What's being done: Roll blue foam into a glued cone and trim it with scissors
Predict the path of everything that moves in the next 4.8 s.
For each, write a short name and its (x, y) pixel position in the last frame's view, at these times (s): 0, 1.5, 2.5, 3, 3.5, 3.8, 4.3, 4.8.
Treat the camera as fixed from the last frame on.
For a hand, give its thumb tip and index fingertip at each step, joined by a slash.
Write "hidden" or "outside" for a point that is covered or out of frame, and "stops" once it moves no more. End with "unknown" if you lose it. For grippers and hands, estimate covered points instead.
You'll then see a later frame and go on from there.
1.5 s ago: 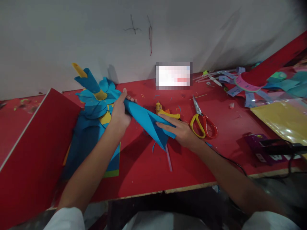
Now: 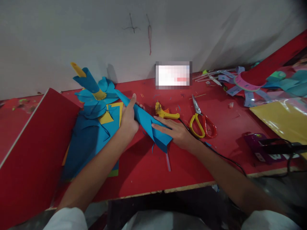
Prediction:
left hand: (137, 90)/(134, 103) (136, 90)/(132, 102) (131, 89)/(128, 101) (129, 88)/(126, 98) (130, 89)/(127, 101) (133, 90)/(130, 102) (137, 92)/(134, 104) (140, 94)/(137, 107)
right hand: (164, 131)/(152, 125) (165, 131)/(151, 127) (168, 126)/(156, 121) (168, 127)/(157, 121) (168, 128)/(154, 126) (162, 133)/(153, 128) stops

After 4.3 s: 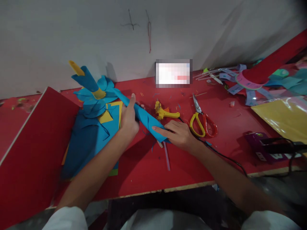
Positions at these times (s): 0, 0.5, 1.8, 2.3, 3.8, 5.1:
left hand: (136, 90)/(133, 103) (139, 93)/(137, 106) (140, 94)/(137, 105) (126, 89)/(127, 96) (124, 81)/(122, 92) (135, 87)/(133, 96)
right hand: (164, 129)/(152, 127) (163, 130)/(151, 127) (165, 128)/(154, 124) (166, 127)/(154, 122) (164, 131)/(156, 119) (164, 131)/(150, 124)

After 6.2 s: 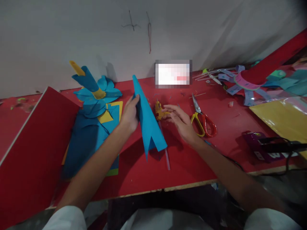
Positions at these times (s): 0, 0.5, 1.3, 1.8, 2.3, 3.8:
blue foam sheet cone: (147, 119) (159, 129) (162, 134) (162, 139) (162, 139) (146, 126)
left hand: (140, 94)/(142, 96) (160, 104)/(162, 109) (158, 108)/(158, 115) (161, 107)/(159, 116) (162, 105)/(162, 110) (139, 92)/(141, 97)
right hand: (170, 115)/(163, 109) (155, 128)/(167, 101) (159, 126)/(172, 101) (157, 126)/(165, 102) (158, 125)/(163, 103) (158, 128)/(154, 110)

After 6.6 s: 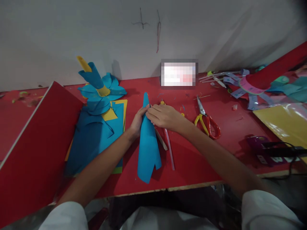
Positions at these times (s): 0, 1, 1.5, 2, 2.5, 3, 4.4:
blue foam sheet cone: (147, 137) (145, 136) (140, 122) (140, 120) (141, 118) (138, 114) (137, 117)
left hand: (150, 105)/(149, 111) (146, 102)/(148, 105) (128, 86)/(129, 91) (123, 82)/(123, 90) (126, 83)/(123, 92) (115, 75)/(112, 85) (109, 74)/(107, 78)
right hand: (150, 115)/(146, 118) (150, 124)/(151, 123) (156, 128)/(148, 111) (156, 133)/(149, 120) (157, 132)/(152, 115) (159, 124)/(152, 114) unknown

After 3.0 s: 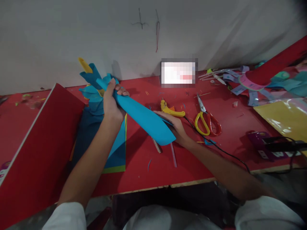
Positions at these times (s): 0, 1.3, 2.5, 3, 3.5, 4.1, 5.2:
blue foam sheet cone: (140, 113) (138, 116) (142, 118) (142, 117) (146, 108) (147, 109) (144, 111)
left hand: (116, 75)/(113, 85) (111, 74)/(108, 78) (124, 80)/(120, 85) (123, 75)/(123, 86) (136, 82)/(130, 83) (130, 84)/(123, 91) (115, 77)/(124, 83)

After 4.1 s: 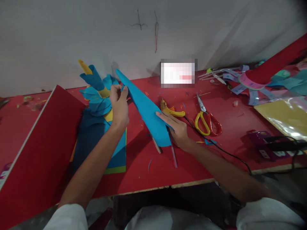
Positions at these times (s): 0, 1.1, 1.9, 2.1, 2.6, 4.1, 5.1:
blue foam sheet cone: (146, 109) (143, 112) (142, 119) (140, 117) stops
left hand: (129, 84)/(123, 92) (114, 78)/(123, 84) (125, 80)/(122, 92) (121, 80)/(119, 91) (124, 79)/(122, 89) (125, 83)/(123, 89) (126, 80)/(123, 88)
right hand: (168, 122)/(158, 113) (166, 123)/(156, 114) (161, 130)/(151, 122) (163, 128)/(158, 115) (162, 128)/(156, 116) (162, 127)/(153, 118) (162, 127)/(153, 118)

